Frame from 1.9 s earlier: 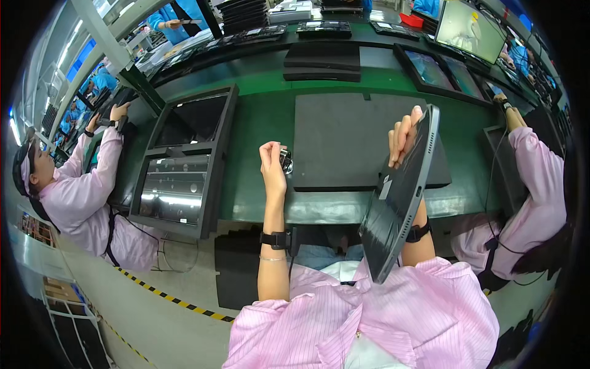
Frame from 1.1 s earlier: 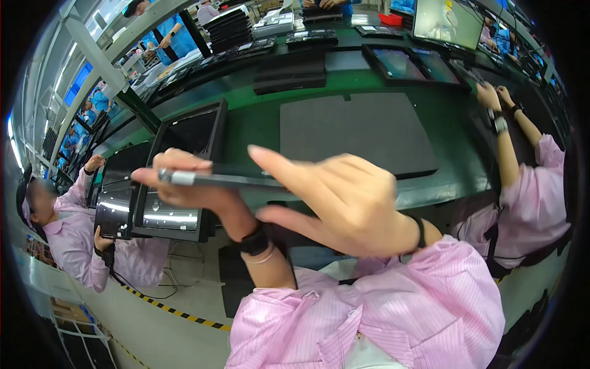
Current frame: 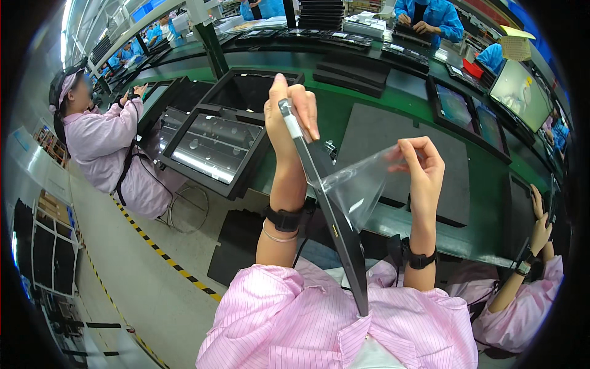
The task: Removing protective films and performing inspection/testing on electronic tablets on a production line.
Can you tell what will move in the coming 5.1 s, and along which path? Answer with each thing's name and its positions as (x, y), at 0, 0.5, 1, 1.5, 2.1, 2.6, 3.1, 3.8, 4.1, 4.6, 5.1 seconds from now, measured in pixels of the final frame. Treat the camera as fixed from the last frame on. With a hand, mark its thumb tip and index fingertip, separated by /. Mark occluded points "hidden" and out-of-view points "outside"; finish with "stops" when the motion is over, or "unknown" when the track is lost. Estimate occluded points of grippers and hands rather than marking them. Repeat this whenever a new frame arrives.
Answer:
gray tablet with clear protective film: (330, 208) (341, 228) (378, 191) (383, 196) (331, 207) (325, 209) (337, 200) (310, 219) (319, 213) (335, 206) (329, 214)
left hand: (270, 76)/(300, 120) (308, 83)/(333, 140) (343, 56)/(357, 95) (346, 57)/(360, 93) (282, 81)/(291, 108) (285, 118)/(291, 114) (262, 95)/(285, 121) (238, 146)/(244, 144) (261, 158)/(269, 162) (282, 164)/(288, 166) (243, 131)/(277, 167)
right hand: (403, 143)/(398, 146) (414, 155)/(408, 161) (421, 160)/(416, 166) (427, 158)/(422, 166) (425, 109)/(419, 114) (412, 109)/(404, 114) (417, 266)/(420, 255) (393, 270)/(415, 236) (413, 243)/(410, 221) (437, 227)/(418, 214) (419, 205)/(400, 170)

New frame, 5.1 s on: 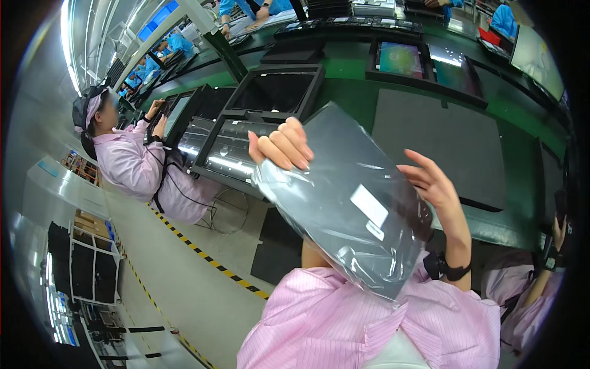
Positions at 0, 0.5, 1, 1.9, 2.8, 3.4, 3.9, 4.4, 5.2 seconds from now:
gray tablet with clear protective film: (346, 203) (404, 220) (433, 216) (385, 116) stops
gray tablet with clear protective film: (232, 150) (232, 150) (232, 150) (232, 150) (226, 151) (315, 114) (362, 206) (429, 149) (427, 156)
left hand: (249, 139)/(284, 167) (352, 230)/(358, 195) (401, 251)/(417, 238) (243, 183)/(214, 179) (235, 179)/(213, 183) (328, 187)/(326, 140) (345, 214)/(341, 170) (371, 179)/(379, 165) (366, 245)/(383, 204)
right hand: (428, 187)/(410, 152) (428, 211)/(442, 200) (443, 202)/(455, 188) (315, 137)/(298, 132) (236, 128)/(253, 121) (374, 91)/(377, 102) (427, 211)/(436, 193) (476, 166)/(471, 147) (462, 161)/(458, 150)

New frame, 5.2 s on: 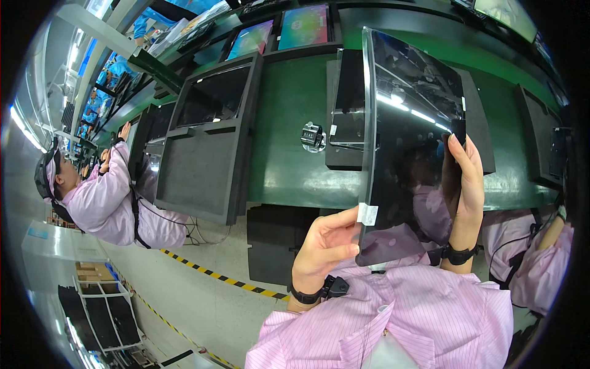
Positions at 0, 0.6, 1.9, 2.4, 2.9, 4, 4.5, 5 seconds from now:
gray tablet with clear protective film: (412, 148) (411, 154) (405, 162) (399, 162) (416, 162) (408, 199) (496, 225) (488, 205)
left hand: (351, 259)/(364, 206) (341, 267)/(361, 214) (373, 264)/(353, 210) (383, 265)/(341, 203) (364, 296)/(321, 227) (309, 184)/(303, 184) (459, 202)/(446, 219) (346, 174)/(348, 193)
right hand: (453, 137)/(446, 122) (456, 141)/(451, 127) (447, 138)/(437, 127) (442, 138)/(433, 133) (471, 156)/(467, 135) (462, 148)/(452, 156) (475, 107)/(454, 160) (478, 97)/(487, 160)

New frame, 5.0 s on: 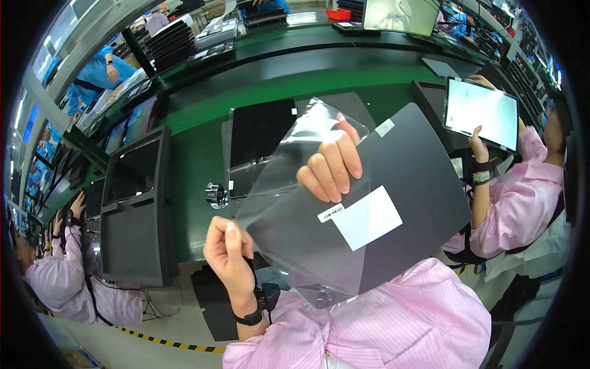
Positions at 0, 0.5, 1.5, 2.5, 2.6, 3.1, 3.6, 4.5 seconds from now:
gray tablet with clear protective film: (369, 208) (371, 202) (379, 218) (343, 216) (338, 213) (299, 203) (278, 217) (312, 262)
left hand: (230, 221)/(239, 236) (218, 218)/(227, 239) (196, 255)/(212, 268) (206, 283)/(217, 285) (204, 283)/(215, 284) (154, 201)/(171, 218) (153, 197)/(171, 218) (307, 275)/(286, 240)
right hand: (336, 118)/(354, 170) (332, 114)/(348, 160) (365, 100)/(358, 151) (340, 105)/(327, 148) (334, 105)/(322, 147) (269, 165)/(264, 175) (267, 154)/(263, 177) (333, 126)/(325, 172)

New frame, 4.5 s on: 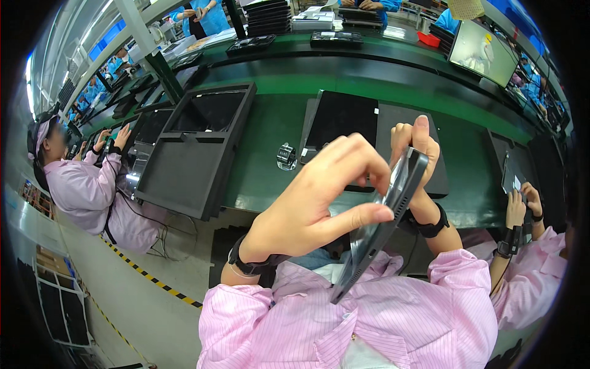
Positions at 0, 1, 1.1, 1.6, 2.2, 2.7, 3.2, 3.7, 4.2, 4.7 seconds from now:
gray tablet with clear protective film: (380, 221) (394, 231) (400, 227) (384, 228) (370, 162) (287, 188) (294, 229) (318, 199) stops
left hand: (383, 222)/(377, 186) (365, 128)/(368, 155) (374, 119)/(377, 147) (396, 114)/(391, 145) (271, 192)/(319, 144) (172, 153)/(214, 153) (222, 116)/(244, 151) (226, 93)/(258, 130) (220, 94)/(254, 128) (222, 97)/(254, 128)
right hand: (425, 122)/(404, 158) (400, 119)/(390, 167) (392, 123)/(382, 168) (390, 120)/(357, 147) (398, 118)/(405, 135) (377, 239)/(378, 213) (381, 153)/(372, 165) (392, 153)/(381, 165) (402, 160)/(391, 173) (407, 165)/(395, 178)

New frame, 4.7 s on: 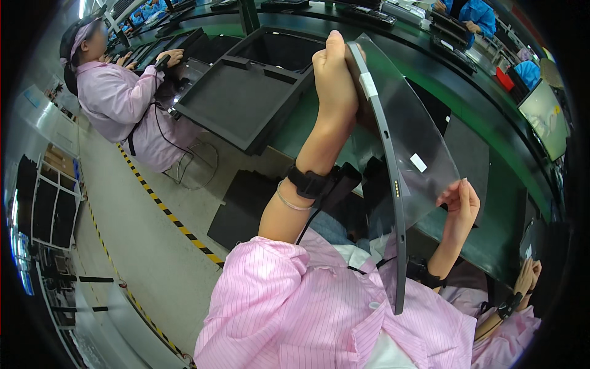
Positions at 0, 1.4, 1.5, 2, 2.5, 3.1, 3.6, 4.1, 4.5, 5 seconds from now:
gray tablet with clear protective film: (387, 175) (359, 163) (345, 175) (325, 185) (325, 182) (326, 183) (331, 188) (332, 191) (330, 177) (327, 177)
left hand: (333, 33)/(356, 76) (308, 32)/(326, 66) (290, 63)/(311, 71) (273, 93)/(280, 85) (275, 97)/(278, 85) (278, 96)/(283, 89) (289, 60)/(302, 98) (298, 70)/(306, 111) (322, 94)/(298, 114) (317, 74)/(291, 78)
right hand: (466, 181)/(450, 188) (469, 168)/(452, 178) (468, 155)/(452, 166) (438, 107)/(426, 119) (436, 101)/(424, 115) (436, 100)/(424, 115) (460, 123)/(447, 126) (492, 164)/(476, 158) (486, 111)/(465, 119) (480, 96)/(463, 110)

